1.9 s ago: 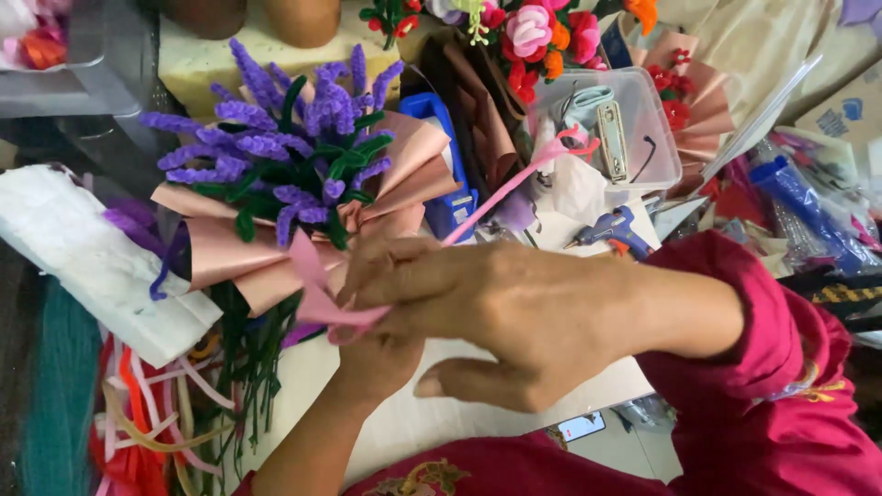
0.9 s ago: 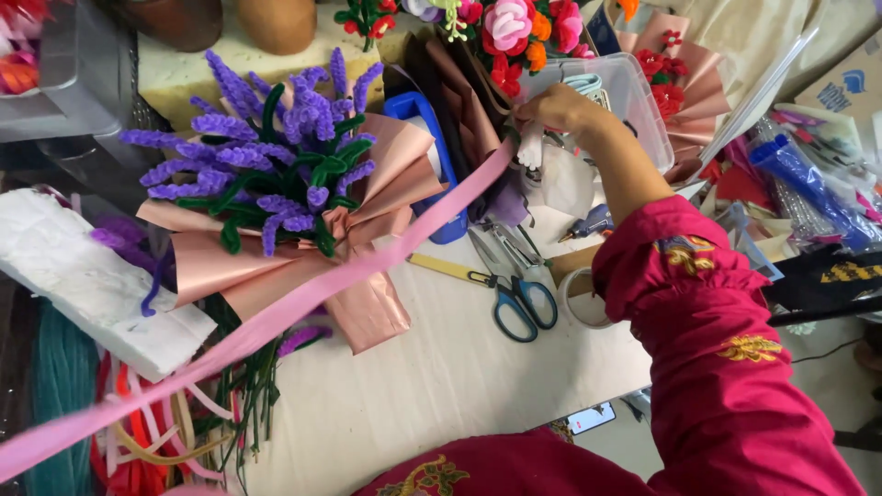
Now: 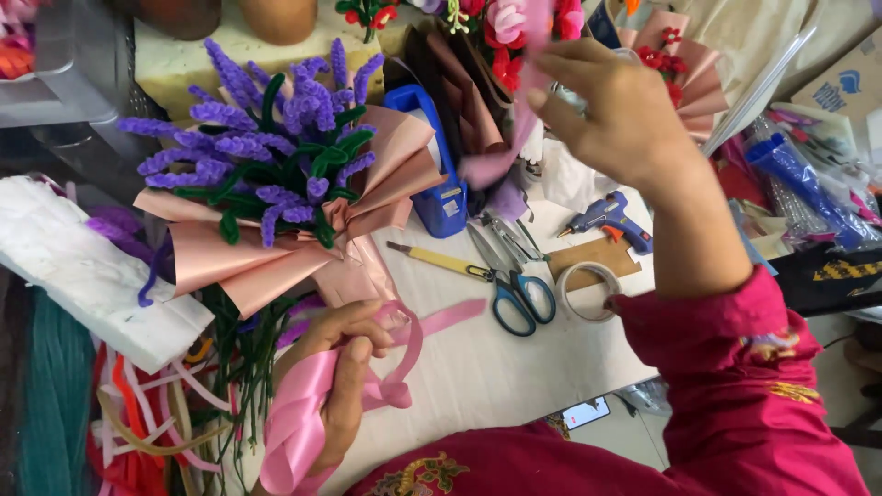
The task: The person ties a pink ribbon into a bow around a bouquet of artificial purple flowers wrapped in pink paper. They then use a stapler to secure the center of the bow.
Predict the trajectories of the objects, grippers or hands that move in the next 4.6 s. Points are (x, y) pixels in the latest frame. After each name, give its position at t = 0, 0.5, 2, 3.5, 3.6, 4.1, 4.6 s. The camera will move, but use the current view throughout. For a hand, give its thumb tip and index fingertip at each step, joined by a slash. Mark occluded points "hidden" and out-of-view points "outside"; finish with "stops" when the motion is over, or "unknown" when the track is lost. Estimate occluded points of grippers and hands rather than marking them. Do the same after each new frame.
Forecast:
pink satin ribbon: (310, 400) (287, 393) (248, 413) (296, 384) (322, 368) (404, 366) (489, 309)
long pink satin ribbon: (521, 110) (546, 147) (456, 270) stops
left hand: (358, 340)/(376, 308) (338, 331)/(356, 307) (309, 359)/(327, 327) (257, 352)/(313, 324) (234, 356)/(276, 330) (367, 414)/(337, 345) (370, 358)/(381, 352)
right hand: (531, 96)/(531, 61) (588, 142)/(556, 124) (403, 306)/(385, 272) (400, 381)/(392, 403) (458, 337)/(445, 359) (473, 361)/(470, 377) (572, 308)/(566, 326)

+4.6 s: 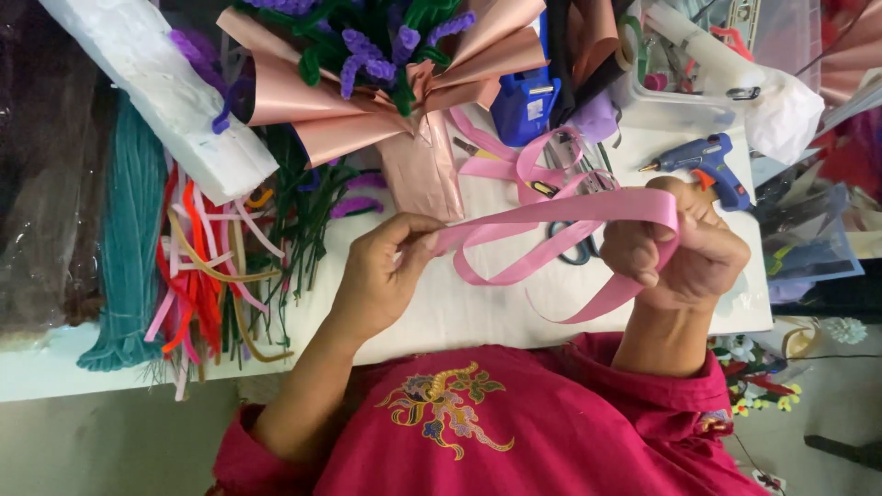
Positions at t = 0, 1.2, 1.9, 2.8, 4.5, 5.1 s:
pink satin ribbon: (579, 208) (405, 242) (430, 262) (313, 248) (306, 237) (426, 250)
long pink satin ribbon: (540, 165) (540, 165) (540, 165) (546, 190) (647, 47) (513, 234)
left hand: (436, 236)/(447, 234) (374, 193)/(370, 183) (400, 282)/(433, 248) (325, 268)/(346, 249) (328, 251)/(328, 233) (425, 294)/(421, 177)
right hand: (679, 221)/(667, 239) (465, 281)/(471, 293) (463, 276)/(467, 283) (523, 282)/(509, 290) outside (509, 155)/(447, 92)

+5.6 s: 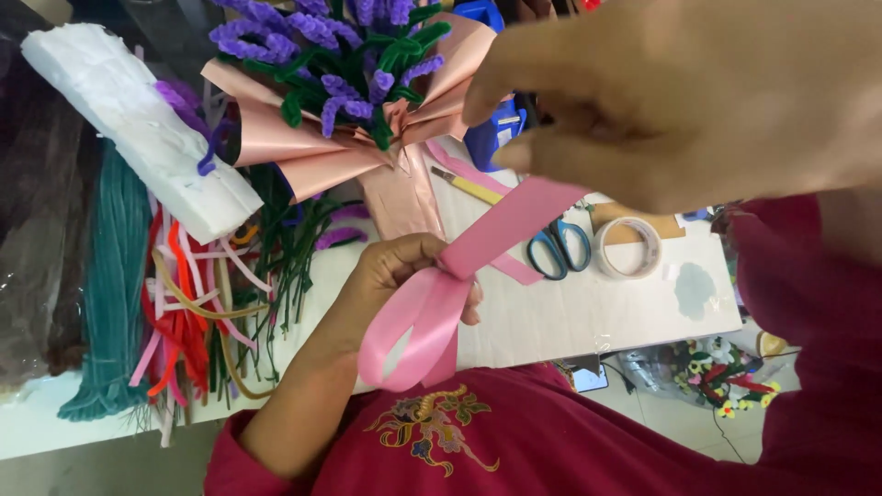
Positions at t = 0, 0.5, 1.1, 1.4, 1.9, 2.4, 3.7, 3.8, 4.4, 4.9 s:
pink satin ribbon: (418, 320) (397, 280) (396, 235) (396, 235) (407, 247) (414, 255) (412, 281) (413, 280) (415, 278) (409, 298)
long pink satin ribbon: (517, 220) (557, 173) (474, 206) (499, 197) stops
left hand: (457, 284)/(461, 273) (409, 283)/(411, 254) (410, 247)/(405, 225) (406, 238)/(397, 212) (375, 235)/(374, 218) (366, 237)/(370, 218) (404, 272)/(407, 262) (392, 269)/(397, 261) (357, 264)/(366, 253) (386, 281)/(398, 272)
right hand: (535, 131)/(477, 95) (580, 46)/(552, 29) (489, 206)/(474, 182) (436, 266)/(428, 266) (457, 270)/(454, 281) (474, 273)/(470, 282) (471, 283)/(465, 289) (482, 284)/(477, 290) (512, 284)/(508, 290) (484, 275)/(480, 273)

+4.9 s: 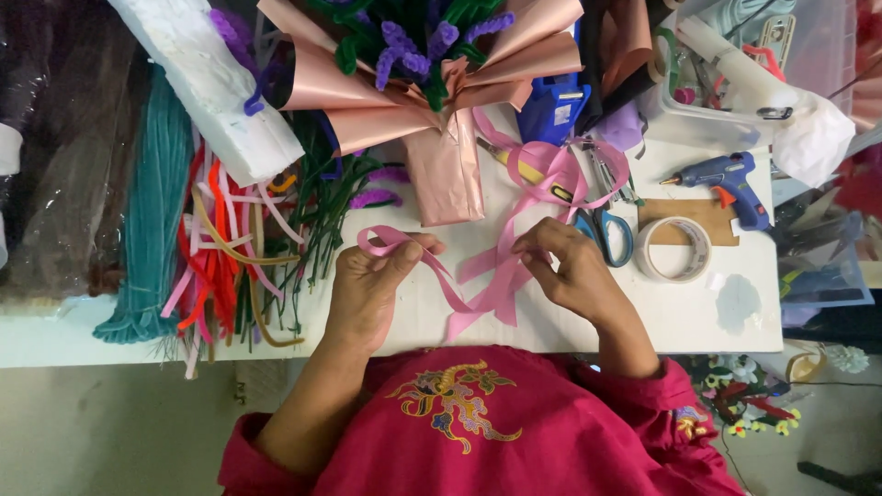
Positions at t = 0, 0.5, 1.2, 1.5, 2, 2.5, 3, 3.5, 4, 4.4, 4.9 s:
pink satin ribbon: (438, 269) (462, 278) (464, 282) (464, 283) (465, 283) (465, 273) (467, 258) (469, 258) (525, 265) (573, 231) (520, 224)
left hand: (418, 247)/(431, 240) (469, 268)/(471, 267) (481, 269)/(475, 264) (480, 272)/(472, 265) (476, 278)/(470, 273) (474, 258)/(465, 256) (481, 255)/(471, 252) (490, 260)/(481, 253) (465, 217)/(504, 205) (487, 255)/(492, 282) (475, 229)/(476, 227)
right hand: (517, 255)/(515, 252) (488, 253)/(471, 253) (481, 263)/(467, 262) (490, 264)/(470, 265) (489, 264)/(476, 269) (505, 254)/(501, 255) (480, 270)/(489, 287) (490, 271)/(497, 284) (549, 274)/(560, 295) (614, 248)/(614, 266) (544, 237)/(542, 254)

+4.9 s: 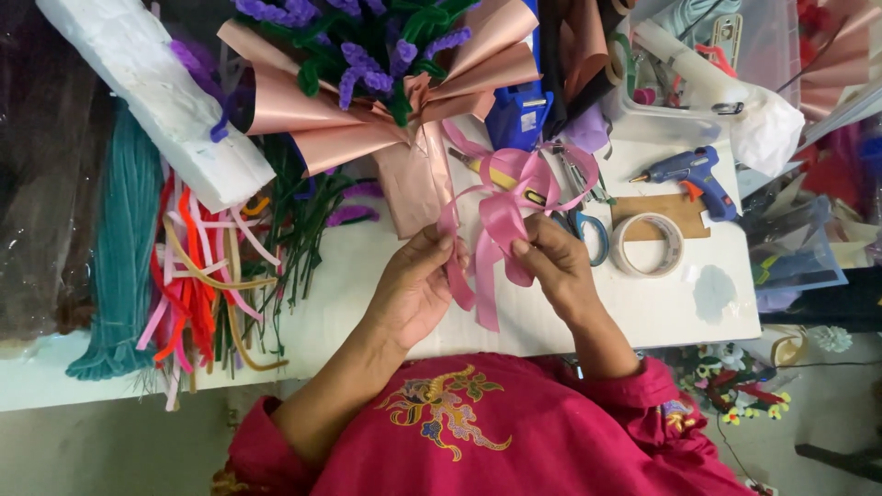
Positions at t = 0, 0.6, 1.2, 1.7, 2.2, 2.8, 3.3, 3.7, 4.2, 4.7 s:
pink satin ribbon: (493, 231) (480, 235) (477, 231) (471, 220) (450, 247) (467, 244) (471, 233) (458, 237) (447, 238) (437, 223)
left hand: (450, 239)/(451, 237) (452, 230)/(447, 233) (450, 215)/(446, 217) (450, 240)/(410, 193) (442, 228)/(445, 217) (409, 228)/(404, 221) (413, 248)/(422, 242) (414, 241)/(432, 235) (401, 191)/(415, 182) (410, 181)/(427, 178)
right hand: (518, 243)/(518, 259) (502, 237)/(499, 252) (502, 230)/(497, 247) (494, 238)/(492, 261) (474, 259)/(479, 273) (504, 258)/(504, 272) (504, 247)/(500, 260) (488, 252)/(486, 264) (490, 247)/(487, 262) (474, 224)/(470, 197)

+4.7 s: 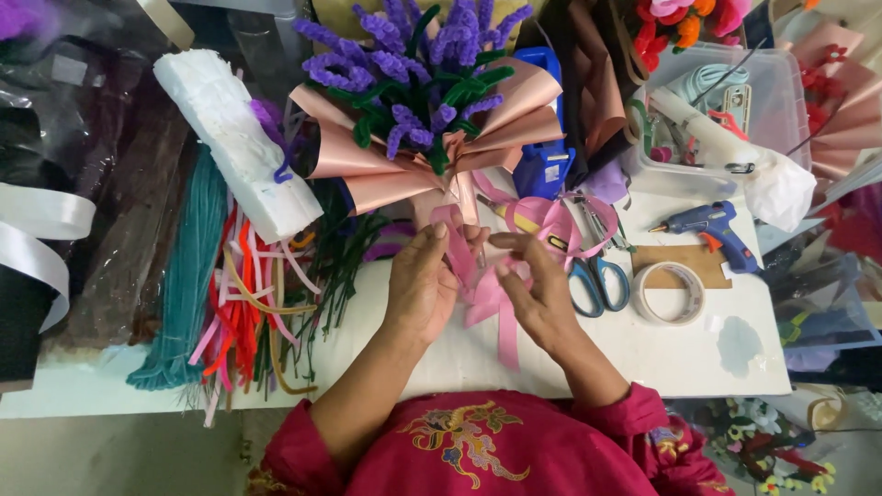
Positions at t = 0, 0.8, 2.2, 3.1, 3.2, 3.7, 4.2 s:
pink satin ribbon: (466, 262) (452, 249) (462, 278) (462, 266) (465, 267) (481, 268) (456, 283)
left hand: (443, 224)/(458, 221) (462, 272)/(459, 249) (456, 270)/(463, 278) (459, 272)/(458, 302) (462, 269)/(461, 296) (480, 294)/(484, 279) (446, 275)/(459, 281)
right hand: (500, 264)/(497, 240) (471, 279)/(467, 293) (489, 301)/(495, 313) (478, 289)/(472, 301) (477, 287)/(473, 299) (477, 276)/(477, 304) (472, 308)/(469, 304)

